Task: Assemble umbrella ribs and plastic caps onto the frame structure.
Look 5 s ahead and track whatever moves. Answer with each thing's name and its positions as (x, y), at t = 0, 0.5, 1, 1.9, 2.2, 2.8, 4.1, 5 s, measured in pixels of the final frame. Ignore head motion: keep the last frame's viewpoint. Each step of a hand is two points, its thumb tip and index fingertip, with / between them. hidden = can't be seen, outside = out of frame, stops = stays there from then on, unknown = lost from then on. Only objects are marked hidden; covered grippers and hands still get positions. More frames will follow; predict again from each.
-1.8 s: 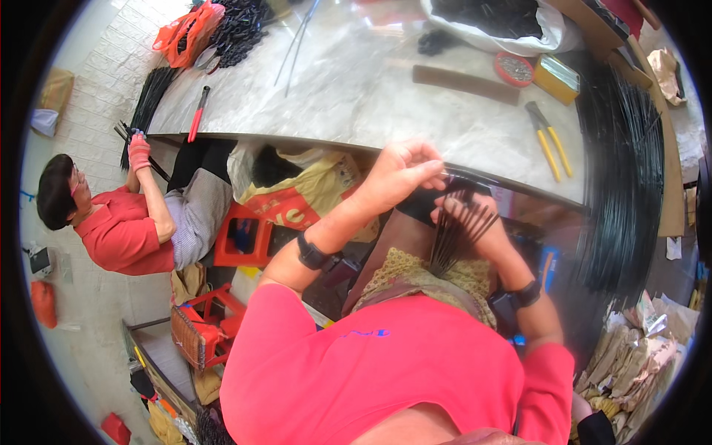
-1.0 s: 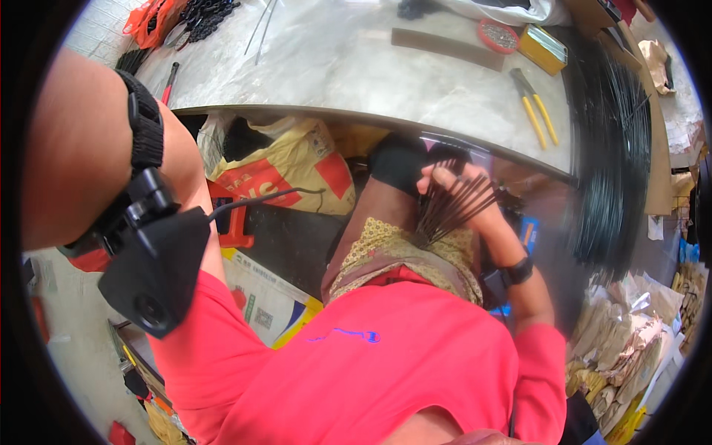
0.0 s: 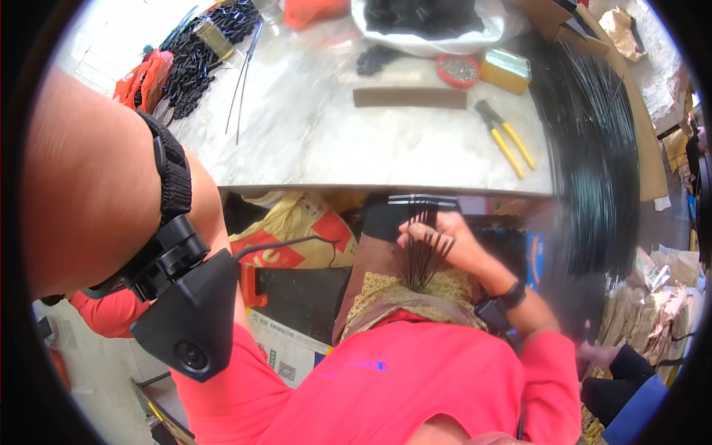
black plastic runner with wire: hidden hidden hidden hidden (384, 58) (400, 197) stops
left hand: outside outside (386, 21)/(385, 20) (393, 16)/(394, 13) (393, 45)/(391, 47) (396, 188)/(406, 174) (394, 191)/(401, 189) (394, 192)/(403, 189)

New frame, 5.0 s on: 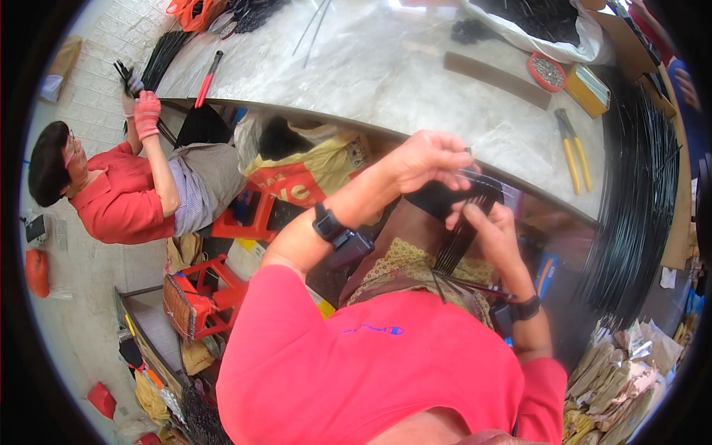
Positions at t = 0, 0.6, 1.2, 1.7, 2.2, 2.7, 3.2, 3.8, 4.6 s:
black plastic runner with wire: (468, 162) (471, 161) (473, 162) (476, 165) (470, 168) (469, 172) (465, 179) (455, 183) (449, 179)
left hand: (466, 157)/(473, 158) (467, 155)/(473, 155) (468, 157)/(475, 156) (471, 158)/(477, 156) (468, 182)/(474, 162) (466, 186)/(472, 165) (459, 193)/(467, 172) (447, 195)/(453, 174) (443, 194)/(451, 175)

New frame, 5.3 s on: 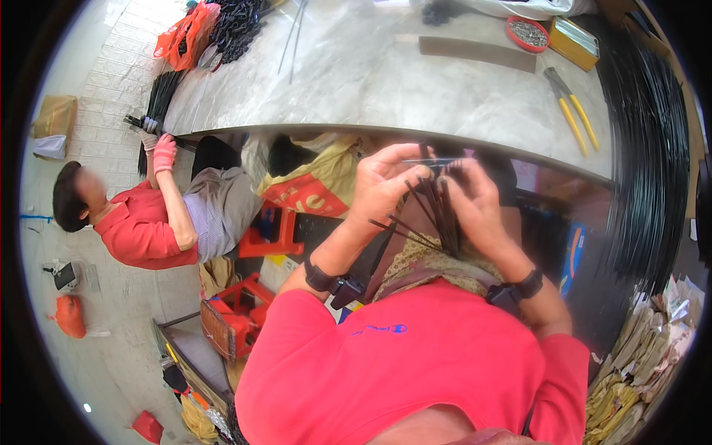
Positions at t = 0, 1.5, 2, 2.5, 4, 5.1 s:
black umbrella frame with ribs: (443, 211) (439, 214) (451, 213) (445, 215) (438, 212) (463, 216)
black plastic runner with wire: (433, 161) (428, 165) (453, 164) (444, 166) (432, 170) (464, 179)
left hand: (425, 172)/(425, 149) (420, 172)/(425, 153) (441, 168)/(447, 144) (436, 175)/(444, 152) (424, 177)/(432, 162) (456, 183)/(471, 152)
right hand: (444, 179)/(446, 172) (438, 183)/(440, 179) (454, 180)/(457, 166) (450, 182)/(454, 172) (444, 187)/(445, 183) (467, 198)/(461, 187)

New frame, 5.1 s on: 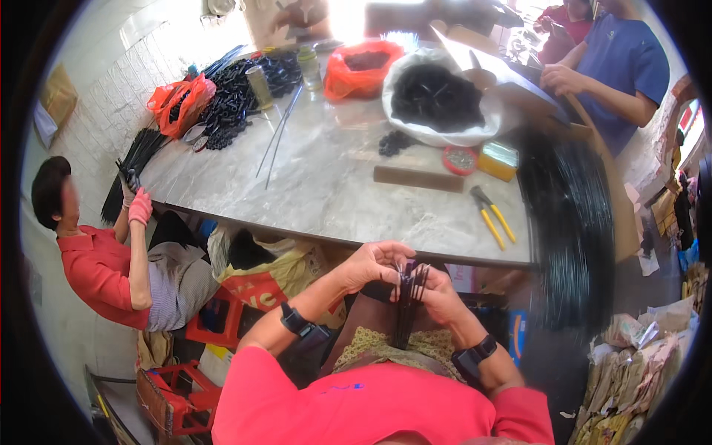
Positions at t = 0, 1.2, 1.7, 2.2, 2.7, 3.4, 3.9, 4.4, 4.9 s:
black umbrella frame with ribs: (407, 304) (415, 294) (419, 289) (422, 291) (421, 287) (424, 277) stops
black plastic runner with wire: (407, 275) (414, 262) (416, 253) stops
left hand: (401, 278)/(412, 254) (406, 344)/(413, 332) (414, 340)/(401, 343) (401, 337)/(401, 328) (390, 133)/(391, 137) (434, 114)/(433, 114) (411, 113)/(410, 110) (415, 121)/(415, 117) (412, 106)/(414, 102)
right hand: (410, 288)/(405, 281) (417, 272)/(420, 269) (417, 271)/(410, 263) (419, 268)/(414, 260) stops

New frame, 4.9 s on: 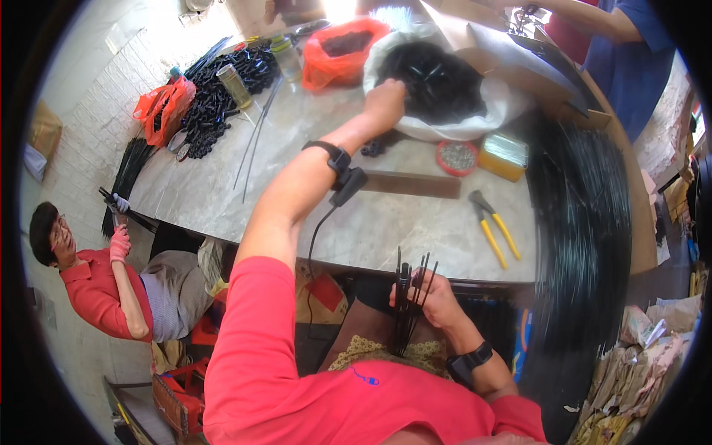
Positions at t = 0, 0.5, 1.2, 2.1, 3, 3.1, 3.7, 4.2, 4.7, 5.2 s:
black umbrella frame with ribs: (406, 304) (408, 304) (406, 306) (411, 310) (404, 313) (405, 314) (402, 322) (399, 321) (406, 322) (409, 322)
black plastic runner with wire: (404, 276) (404, 277) (404, 274) (409, 291) (401, 283) (401, 285) (403, 286) (404, 289) (412, 288) (415, 287)
black plastic cap with wire: hidden hidden hidden hidden (400, 102) (392, 115) (394, 245) (402, 243) (411, 250) (418, 251)
left hand: (399, 97)/(401, 93) (448, 73)/(456, 56) (400, 172)/(396, 166) (407, 69)/(410, 60) (387, 111)/(391, 105) (383, 121)/(387, 115) (385, 260)/(400, 241) (393, 264)/(402, 242) (401, 273)/(412, 254) (403, 268)/(417, 251)
right hand: (406, 291)/(402, 282) (404, 290)/(399, 282) (403, 291)/(400, 280) (413, 301)/(407, 294) (402, 298)/(396, 291) (402, 297)/(396, 290) (402, 308)/(399, 295) (403, 305)/(399, 297) (409, 298)/(403, 288) (412, 297)/(405, 290)

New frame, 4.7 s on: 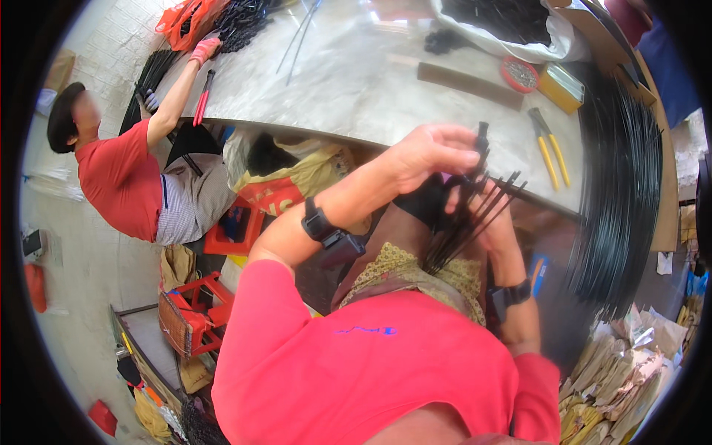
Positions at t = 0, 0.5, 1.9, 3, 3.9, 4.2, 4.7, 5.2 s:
black plastic runner with wire: (471, 186) (473, 185) (486, 185) (481, 194) (485, 193) (484, 192) (481, 190) (478, 192)
black plastic cap with wire: (482, 140) (487, 144) (501, 145) (494, 158) stops
left hand: (471, 160)/(480, 146) (472, 157)/(484, 145) (495, 163)/(499, 145) (489, 179)/(490, 163) (496, 176)/(492, 171) (493, 178)/(491, 173) (490, 176)/(488, 167) (489, 175)/(483, 164)
right hand: (467, 195)/(460, 186) (471, 195)/(463, 188) (480, 202)/(471, 191) (484, 200)/(469, 192) (492, 200)/(473, 187) (490, 201)/(471, 187) (486, 199)/(470, 190) (484, 201)/(468, 192)

